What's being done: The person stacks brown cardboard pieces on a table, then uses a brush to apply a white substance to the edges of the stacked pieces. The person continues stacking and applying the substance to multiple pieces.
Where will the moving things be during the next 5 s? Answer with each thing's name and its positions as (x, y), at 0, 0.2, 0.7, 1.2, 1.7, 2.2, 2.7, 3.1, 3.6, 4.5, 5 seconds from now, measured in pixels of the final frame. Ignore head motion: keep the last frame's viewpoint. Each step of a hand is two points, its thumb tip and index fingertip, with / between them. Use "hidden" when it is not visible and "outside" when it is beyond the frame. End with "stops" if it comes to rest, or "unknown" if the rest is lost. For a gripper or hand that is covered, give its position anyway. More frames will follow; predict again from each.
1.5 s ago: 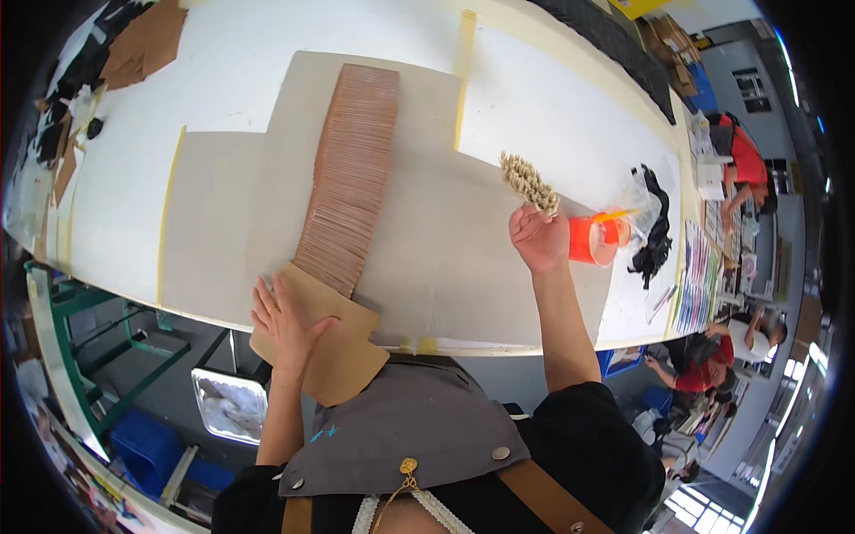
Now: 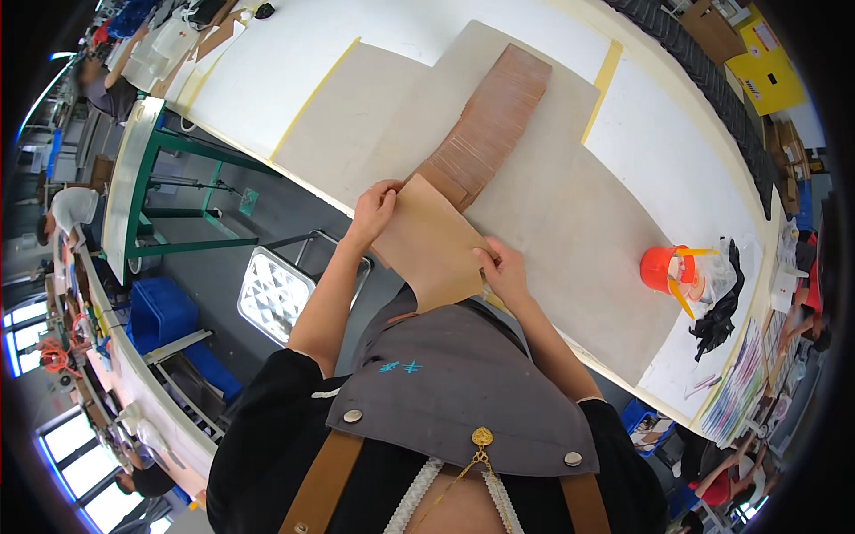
tan cardboard template: (430, 244) (429, 246) (578, 237) stops
stack of brown cardboard pieces: (448, 180) (448, 180) (433, 202) (435, 203) (420, 222) (416, 219) (311, 118) (225, 97) (212, 88) stops
stack of brown cardboard pieces: (486, 131) (486, 131) (486, 131) (486, 131) (486, 131) (486, 131) (486, 131) (489, 169) (483, 164) (262, 54) (252, 53)
stack of brown cardboard pieces: (517, 76) (517, 76) (517, 76) (517, 76) (517, 76) (517, 76) (517, 76) (517, 76) (517, 76) (517, 76) (527, 125)
left hand: (389, 188)/(396, 183) (394, 195)/(401, 185) (408, 208)/(404, 184) (417, 200)/(410, 186) (407, 228)/(419, 207) (415, 221)/(417, 186) (321, 121)/(330, 103) (218, 102)/(204, 102) (390, 157)/(391, 121) (242, 57)/(235, 59) (332, 166)/(331, 143)
right hand: (473, 251)/(475, 247) (479, 251)/(479, 247) (602, 263)/(628, 259) (462, 223)/(469, 233) (456, 248)/(478, 250) (445, 199)/(478, 197) (355, 123)/(392, 93) (501, 150)/(545, 157) (485, 146)/(515, 140) (462, 83)/(498, 74) (530, 109)/(552, 123)

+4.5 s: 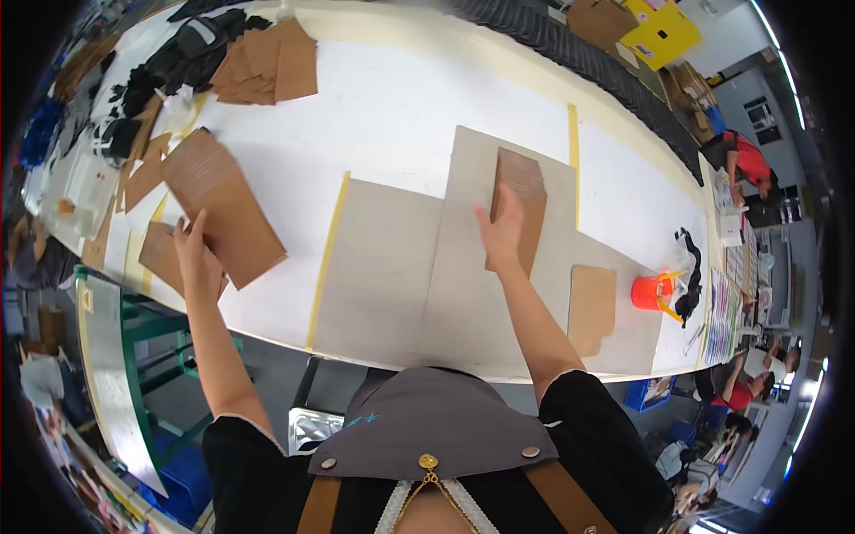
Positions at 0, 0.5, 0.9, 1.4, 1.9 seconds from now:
stack of brown cardboard pieces: (224, 207) (207, 204) stops
stack of brown cardboard pieces: (521, 203) (513, 213) (518, 207) (292, 143) (285, 163)
left hand: (203, 218)/(190, 218) (368, 326)/(359, 304) (370, 338)/(363, 322) (351, 350)/(345, 346) (373, 344)/(365, 351)
right hand: (476, 210)/(504, 191) (515, 199)/(530, 202) (516, 183)/(532, 173) (307, 114)/(320, 90) (463, 339)/(461, 325)

